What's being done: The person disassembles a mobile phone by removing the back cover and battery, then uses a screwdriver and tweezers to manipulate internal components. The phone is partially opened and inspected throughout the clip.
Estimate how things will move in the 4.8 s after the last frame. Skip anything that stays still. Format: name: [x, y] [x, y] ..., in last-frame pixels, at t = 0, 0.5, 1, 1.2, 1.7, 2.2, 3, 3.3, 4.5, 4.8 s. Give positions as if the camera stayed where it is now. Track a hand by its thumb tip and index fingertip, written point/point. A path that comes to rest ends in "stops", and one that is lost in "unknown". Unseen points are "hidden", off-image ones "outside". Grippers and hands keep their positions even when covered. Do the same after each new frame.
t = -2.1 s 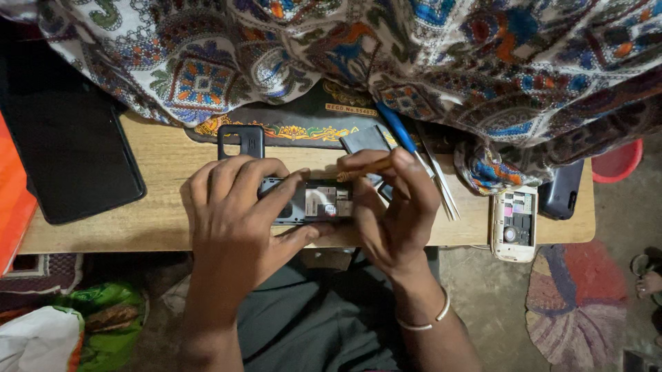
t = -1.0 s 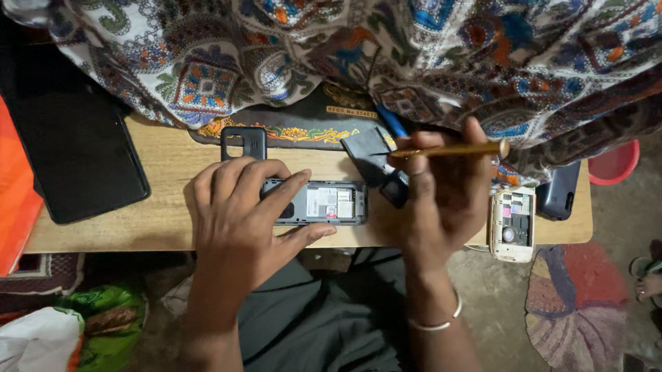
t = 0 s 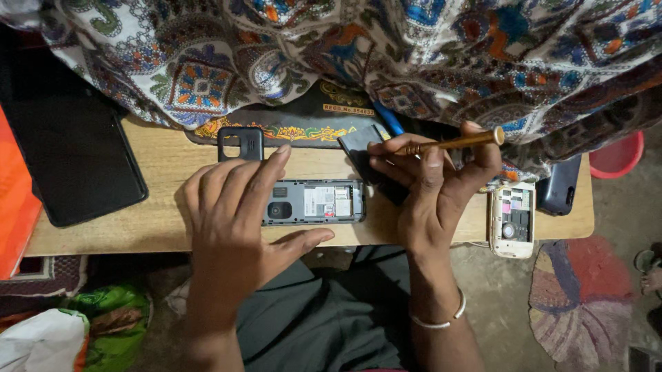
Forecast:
gold precision screwdriver: [445, 145] [345, 172] [300, 175] [306, 185] [304, 184] [308, 175] [308, 174] [311, 162] [298, 175] [296, 181]
grey feature phone with open back: [310, 202] [310, 205] [303, 208] stops
left hand: [334, 235]/[284, 151] [309, 241]/[286, 147] [308, 234]/[273, 142] [312, 232]/[263, 139] [303, 236]/[269, 140] [301, 239]/[289, 175] [300, 234]/[289, 184] [296, 237]/[286, 188] [291, 236]/[266, 139] [291, 233]/[255, 134]
right hand: [435, 156]/[460, 135] [336, 189]/[383, 159] [292, 195]/[310, 168] [296, 199]/[310, 175] [295, 192]/[317, 170] [297, 187]/[326, 160] [295, 186]/[316, 156] [299, 189]/[320, 145] [295, 191]/[309, 152] [293, 190]/[310, 157]

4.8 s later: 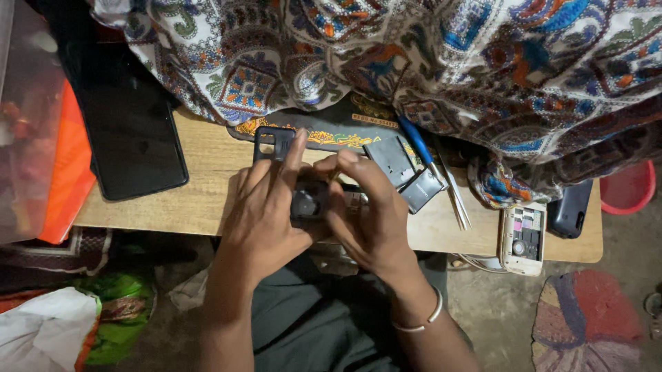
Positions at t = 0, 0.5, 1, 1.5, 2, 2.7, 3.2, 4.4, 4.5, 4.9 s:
gold precision screwdriver: [333, 172] [343, 169] [343, 171] [346, 171] [348, 171] [352, 170] [378, 165] [465, 150] [465, 151] [387, 190]
left hand: [316, 224]/[298, 129] [327, 230]/[301, 132] [320, 231]/[305, 134] [321, 230]/[307, 136] [313, 228]/[306, 136] [317, 230]/[310, 138] [320, 233]/[310, 139] [344, 232]/[321, 147] [343, 233]/[321, 147] [325, 231]/[320, 146]
right hand: [326, 181]/[351, 149] [330, 184]/[359, 149] [334, 184]/[363, 152] [336, 185]/[366, 157] [333, 189]/[372, 156] [335, 185]/[375, 155] [351, 186]/[412, 152] [443, 157]/[470, 139] [444, 158]/[472, 138] [369, 204]/[418, 167]

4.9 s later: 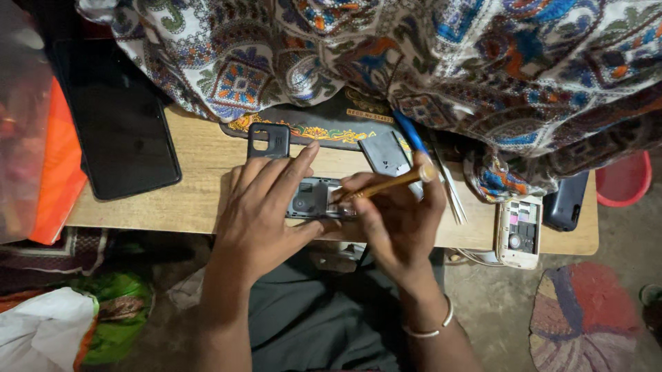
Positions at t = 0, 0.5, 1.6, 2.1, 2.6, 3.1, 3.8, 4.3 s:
gold precision screwdriver: [382, 187] [339, 207] [331, 204] [310, 204] [323, 207] [326, 210] [329, 210] [333, 209]
left hand: [319, 229]/[312, 143] [323, 228]/[311, 144] [314, 221]/[313, 147] stops
right hand: [363, 202]/[413, 164] [326, 226]/[357, 204] [311, 226]/[339, 195] [308, 232]/[330, 203] [312, 232]/[332, 198] [315, 227]/[339, 191] [317, 221]/[342, 198] [317, 220]/[344, 202]

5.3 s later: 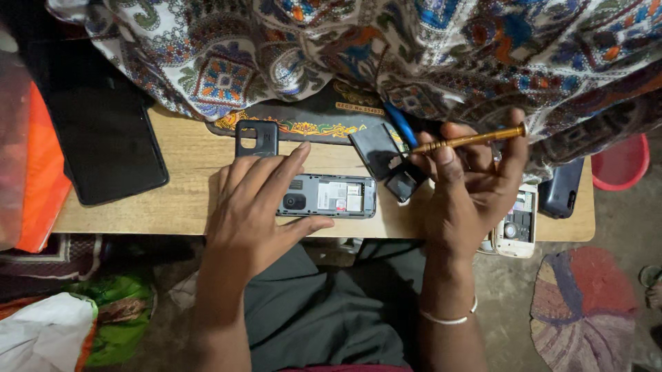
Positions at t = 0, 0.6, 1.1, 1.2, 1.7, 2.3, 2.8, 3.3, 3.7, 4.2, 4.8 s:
gold precision screwdriver: [460, 142] [461, 143] [467, 147] [465, 145] [466, 143] [440, 154] [424, 169] [414, 171] [393, 176] [412, 167] [426, 172]
grey feature phone with open back: [324, 196] [330, 197] [330, 197] [331, 197] [332, 198] [329, 198] [330, 196] [328, 196] [329, 198] [339, 193] [340, 195]
left hand: [330, 227]/[303, 144] [331, 225]/[309, 151] [333, 229]/[312, 159] [333, 228]/[312, 160] [334, 230]/[313, 162] [333, 227]/[312, 158] [334, 226]/[314, 161] [332, 225]/[315, 166] [333, 228]/[314, 167] [334, 224]/[317, 172] [331, 222]/[316, 173]
right hand: [445, 151]/[509, 116] [455, 147]/[475, 134] [475, 149]/[483, 132] [462, 148]/[481, 129] [433, 148]/[465, 129] [403, 174]/[508, 145] [398, 186]/[464, 156] [385, 185]/[443, 163] [376, 186]/[412, 176] [391, 180]/[438, 167] [393, 186]/[457, 168]

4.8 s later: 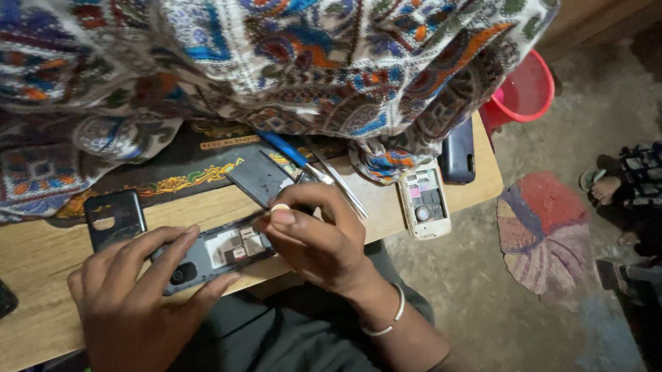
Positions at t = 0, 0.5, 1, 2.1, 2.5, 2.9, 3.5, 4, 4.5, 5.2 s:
gold precision screwdriver: [274, 214] [275, 209] [279, 205] [278, 204] [273, 213] [274, 211] [282, 207] [270, 210] [275, 204] [280, 195]
left hand: [229, 278]/[191, 235] [227, 277]/[191, 232] [227, 278]/[191, 233] [229, 277]/[193, 233] [180, 296]/[108, 257] [213, 284]/[152, 241] [236, 281]/[179, 235] [247, 279]/[197, 229] [238, 273]/[199, 230] [240, 273]/[199, 232]
right hand: [259, 232]/[286, 211] [265, 221]/[283, 199] [266, 224]/[294, 192] [269, 237]/[292, 211] [261, 223]/[287, 213] [263, 222]/[288, 210] [268, 214]/[289, 202] [256, 224]/[281, 205] [264, 222]/[290, 200] [266, 223]/[290, 191]

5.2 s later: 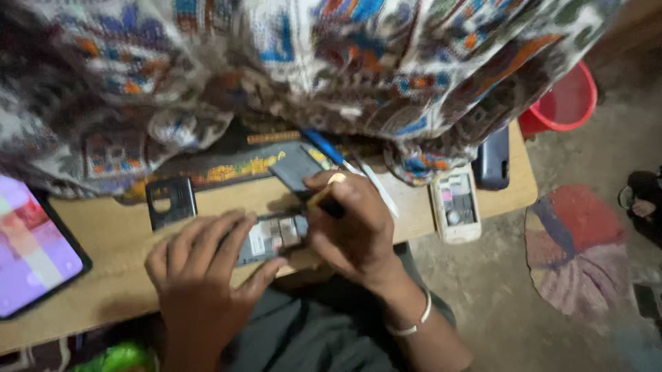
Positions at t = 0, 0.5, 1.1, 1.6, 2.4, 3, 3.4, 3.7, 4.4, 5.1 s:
gold precision screwdriver: [325, 190] [337, 190] [332, 186] [349, 171] [366, 171] [389, 179] [377, 182] [353, 190] [368, 198] [341, 217]
grey feature phone with open back: [259, 240] [259, 240] [257, 241] [254, 241] [252, 244] [269, 252] [272, 250] [260, 253] [263, 259] [263, 261]
left hand: [280, 260]/[248, 220] [278, 259]/[246, 219] [280, 262]/[244, 222] [276, 263]/[240, 223] [268, 272]/[230, 228] [268, 314]/[257, 285] [285, 292]/[277, 253] [288, 275]/[259, 250] [285, 282]/[240, 245] [288, 284]/[234, 243]
right hand: [308, 216]/[337, 186] [320, 214]/[365, 172] [320, 210]/[365, 163] [332, 190]/[368, 148] [343, 179]/[361, 156] [362, 183]/[387, 165] [352, 191]/[384, 161] [335, 204]/[401, 170] [349, 212]/[412, 185] [327, 237]/[375, 207]

